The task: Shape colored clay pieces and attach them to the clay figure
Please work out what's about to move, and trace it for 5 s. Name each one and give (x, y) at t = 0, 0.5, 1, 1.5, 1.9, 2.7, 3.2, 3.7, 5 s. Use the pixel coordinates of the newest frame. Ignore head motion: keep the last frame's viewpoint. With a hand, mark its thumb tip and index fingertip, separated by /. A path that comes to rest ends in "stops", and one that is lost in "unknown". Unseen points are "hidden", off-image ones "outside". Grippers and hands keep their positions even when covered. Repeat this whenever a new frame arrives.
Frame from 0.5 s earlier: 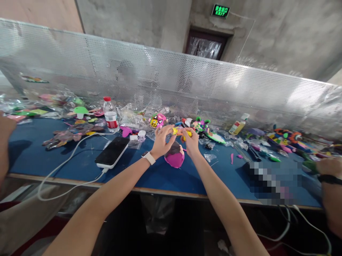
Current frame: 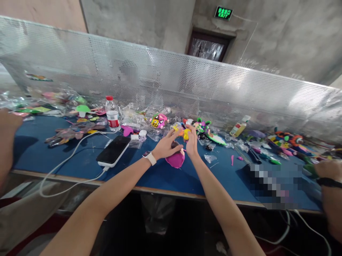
yellow clay lump: (185, 136) (183, 135) (186, 135) (184, 137) (186, 135) (180, 134) (179, 133) (179, 134) (180, 136)
small yellow clay piece: (176, 128) (179, 130) (171, 132) (170, 134) (173, 134) (174, 133) (174, 134) (172, 132) hidden
left hand: (182, 145)/(182, 129) (182, 147)/(184, 130) (171, 131)/(170, 122) (169, 130)/(166, 126) (170, 131)/(171, 129) (171, 133)/(175, 131) (172, 135)/(175, 130) (172, 135)/(172, 127) unknown

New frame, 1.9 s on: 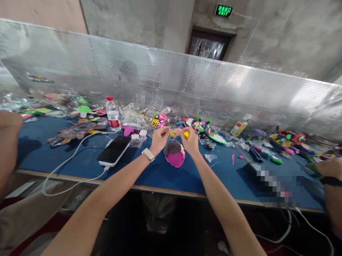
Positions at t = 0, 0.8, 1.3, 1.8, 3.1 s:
yellow clay lump: (186, 134) (180, 133) (179, 132) (179, 133) (180, 135)
right hand: (180, 130)/(182, 132) (177, 133)/(176, 131) (178, 131)/(177, 128) (177, 133)/(175, 130) (174, 135)/(175, 132)

